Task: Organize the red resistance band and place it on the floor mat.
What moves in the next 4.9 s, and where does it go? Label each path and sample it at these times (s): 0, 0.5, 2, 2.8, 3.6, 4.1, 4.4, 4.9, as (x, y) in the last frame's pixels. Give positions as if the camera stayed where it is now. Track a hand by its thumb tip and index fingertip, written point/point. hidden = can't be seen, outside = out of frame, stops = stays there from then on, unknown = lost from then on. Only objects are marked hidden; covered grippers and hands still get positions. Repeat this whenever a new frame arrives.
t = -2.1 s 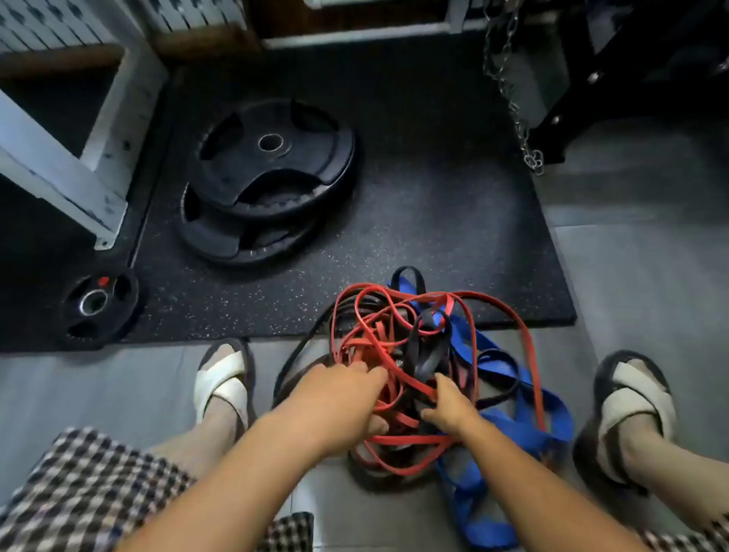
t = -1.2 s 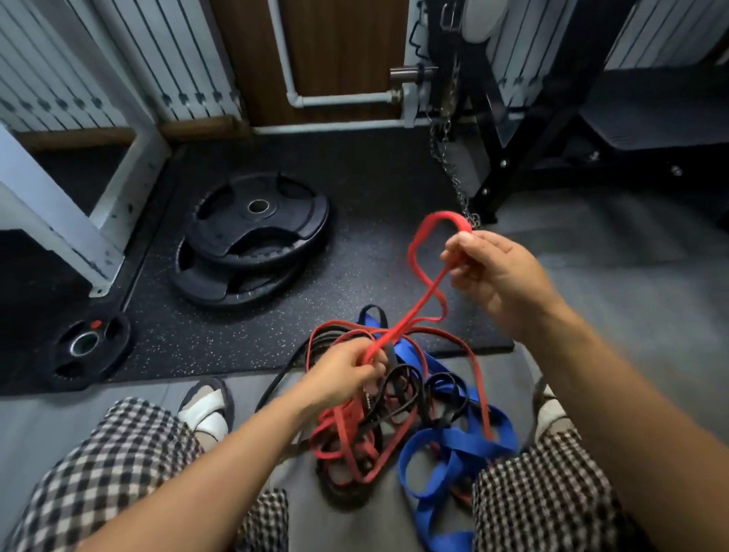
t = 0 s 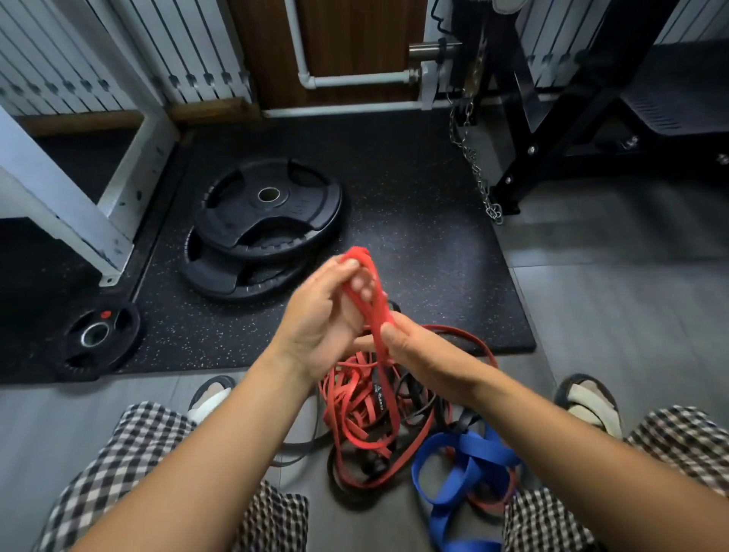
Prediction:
bright red resistance band: (371, 313) (325, 293) (378, 296) (337, 264) (391, 274) (361, 269) (313, 248) (292, 268)
wide black resistance band: (404, 410) (404, 410) (404, 410) (404, 410) (404, 410) (404, 410) (383, 423) (369, 464)
left hand: (358, 259)/(361, 268) (309, 258)/(307, 254) (393, 333)/(392, 312) (360, 260)/(356, 245) (420, 301)/(414, 291) (364, 258)/(351, 257) (313, 235)/(307, 228) (320, 272)/(316, 268)
right hand: (365, 332)/(345, 310) (399, 295)/(404, 313) (427, 257)/(420, 270) (361, 360)/(357, 335) (456, 226)/(428, 262) (398, 375)/(390, 381) (378, 390)/(389, 399) (373, 354)/(392, 377)

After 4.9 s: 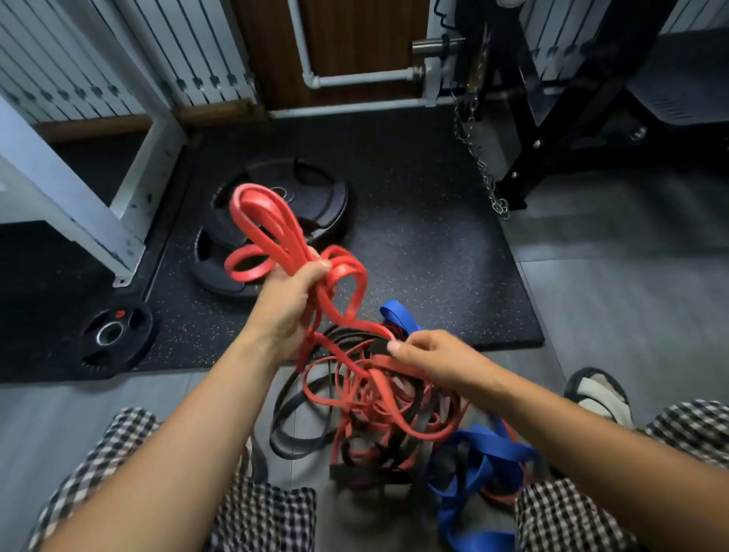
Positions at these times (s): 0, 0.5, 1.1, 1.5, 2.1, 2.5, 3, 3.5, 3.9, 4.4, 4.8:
bright red resistance band: (302, 262) (310, 294) (335, 301) (316, 267) (143, 162) (197, 247) (234, 321) (249, 337) stops
long orange-red resistance band: (376, 401) (376, 401) (376, 401) (376, 401) (376, 401) (376, 401) (376, 401) (356, 317) (406, 295) hidden (543, 317)
wide black resistance band: (382, 438) (479, 371) (486, 360) (417, 452) (386, 442) (366, 392) (387, 375) (402, 363) (431, 355) (519, 422) (519, 422)
left hand: (329, 266)/(325, 261) (313, 296)/(314, 291) (354, 318)/(358, 318) (313, 243)/(313, 242) (151, 148)/(140, 143) (204, 247)/(195, 241) (284, 336)/(264, 328) (349, 386)/(360, 352) (363, 363)/(363, 367) (444, 326)/(441, 315) (452, 94)/(445, 94)
right hand: (381, 346)/(401, 368) (492, 269)/(515, 299) (471, 253)/(477, 287) (433, 365)/(441, 360) (410, 383)/(416, 375) (404, 388)/(405, 374) unknown

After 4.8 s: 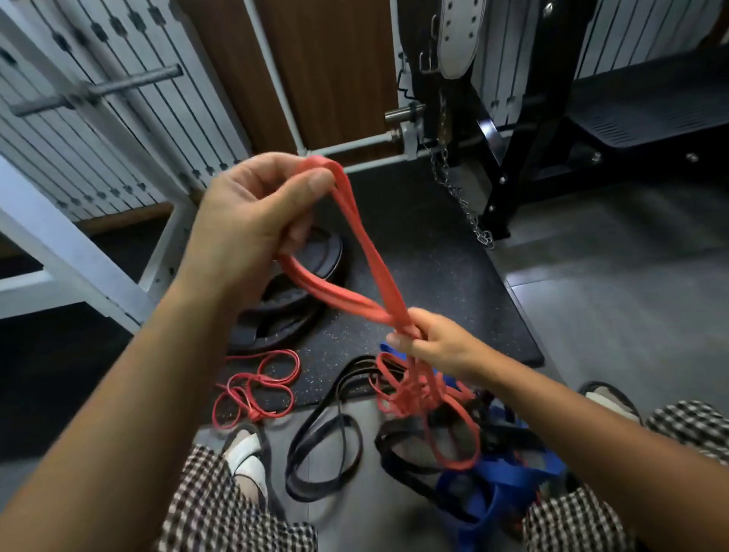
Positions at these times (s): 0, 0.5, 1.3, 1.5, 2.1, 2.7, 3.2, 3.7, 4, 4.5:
long orange-red resistance band: (387, 313) (382, 332) (394, 311) (390, 307) (334, 313) (408, 339) (343, 322) (382, 379) (390, 375) (382, 385)
left hand: (332, 183)/(330, 183) (277, 264)/(286, 277) (423, 364)/(417, 320) (411, 326)/(413, 337) (323, 258)/(338, 263) (416, 333)/(408, 348) (332, 261)/(351, 276) (412, 371)/(407, 373) (399, 333)/(399, 357) (382, 329)/(394, 353)
right hand: (383, 337)/(392, 334) (397, 334)/(409, 324) (402, 226)/(414, 237) (420, 220)/(409, 233) (374, 343)/(382, 359) (406, 246)/(392, 264) (374, 347)/(374, 352) (363, 315)/(367, 334) (394, 294)/(384, 314) (390, 376)/(410, 366)

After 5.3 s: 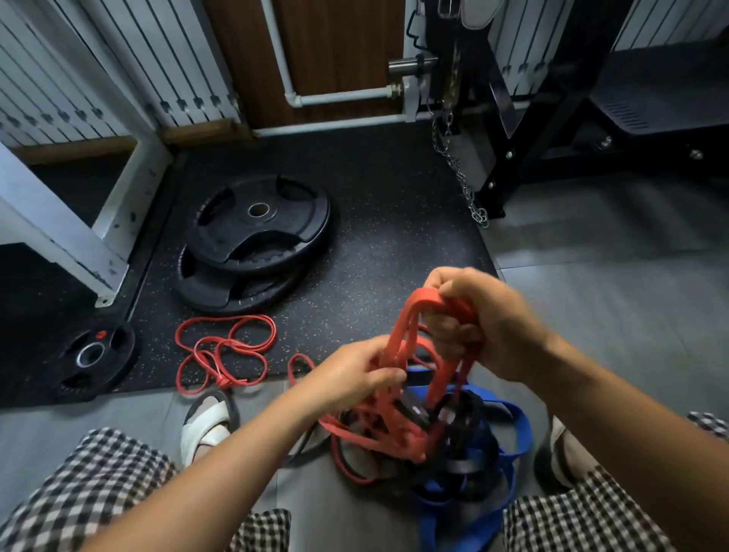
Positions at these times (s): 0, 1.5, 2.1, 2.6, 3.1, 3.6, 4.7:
long orange-red resistance band: (404, 370) (387, 340) (385, 337) (369, 328) (416, 326) (396, 326) (405, 302)
left hand: (406, 374)/(413, 352) (361, 294)/(377, 300) (384, 271)/(384, 261) (347, 229)/(359, 232) (404, 413)/(409, 398) (369, 269)/(386, 261) (446, 347)/(431, 309)
right hand: (436, 298)/(438, 312) (397, 255)/(395, 285) (417, 255)/(402, 298) (355, 287)/(348, 300) (439, 196)/(445, 203) (418, 280)/(406, 277) (407, 255)/(400, 265)

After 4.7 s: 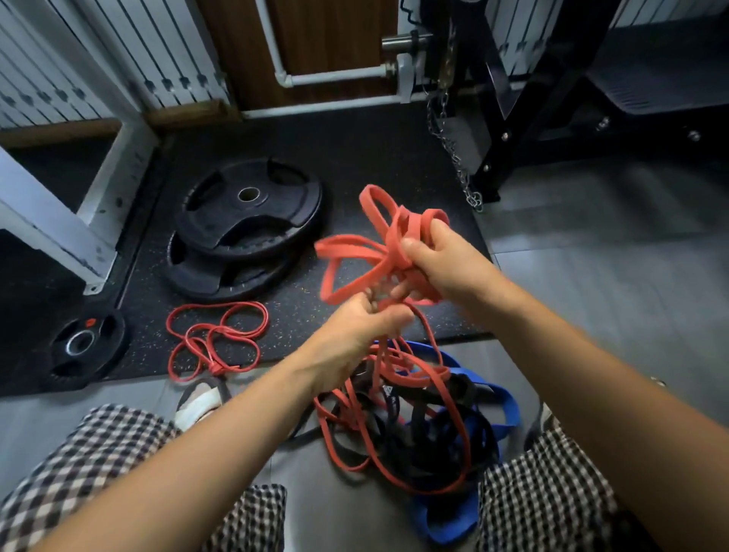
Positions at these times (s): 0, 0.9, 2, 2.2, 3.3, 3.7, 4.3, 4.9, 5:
long orange-red resistance band: (393, 285) (354, 314) (328, 409) (304, 430) (308, 430) (287, 445) (298, 390) (307, 401) (317, 410)
wide black resistance band: (433, 438) (392, 437) hidden (415, 512) outside hidden outside stops
left hand: (433, 330)/(420, 292) (351, 266)/(350, 265) (278, 351)/(272, 352) (274, 343)/(266, 338) (279, 363)/(279, 356) (273, 371)/(273, 370) (262, 296)/(252, 298) (249, 306)/(246, 302) (255, 314)/(253, 309)
right hand: (395, 237)/(389, 247) (361, 395)/(396, 367) unknown

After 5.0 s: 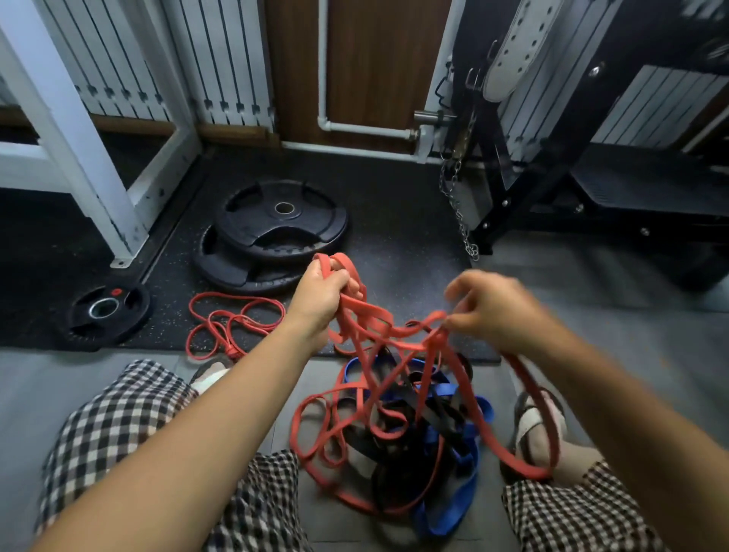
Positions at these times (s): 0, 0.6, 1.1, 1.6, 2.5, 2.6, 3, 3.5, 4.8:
long orange-red resistance band: (387, 347) (390, 356) (372, 353) (397, 338) (421, 292) (416, 300) (372, 342) (345, 348) (383, 344)
left hand: (344, 277)/(350, 270) (351, 292)/(357, 287) (366, 281)/(379, 272) (356, 322)/(364, 317) (339, 285)/(339, 270) (343, 298)/(345, 285) (335, 254)/(333, 248) (340, 249)/(340, 253) (297, 326)/(297, 319)
right hand: (440, 321)/(444, 308) (609, 133)/(605, 121) (384, 386)/(389, 373) (460, 277)/(445, 276) (634, 79)/(632, 65) (614, 90)/(618, 66) (511, 351)/(503, 352) (351, 391)/(357, 344) (588, 163)/(584, 172)

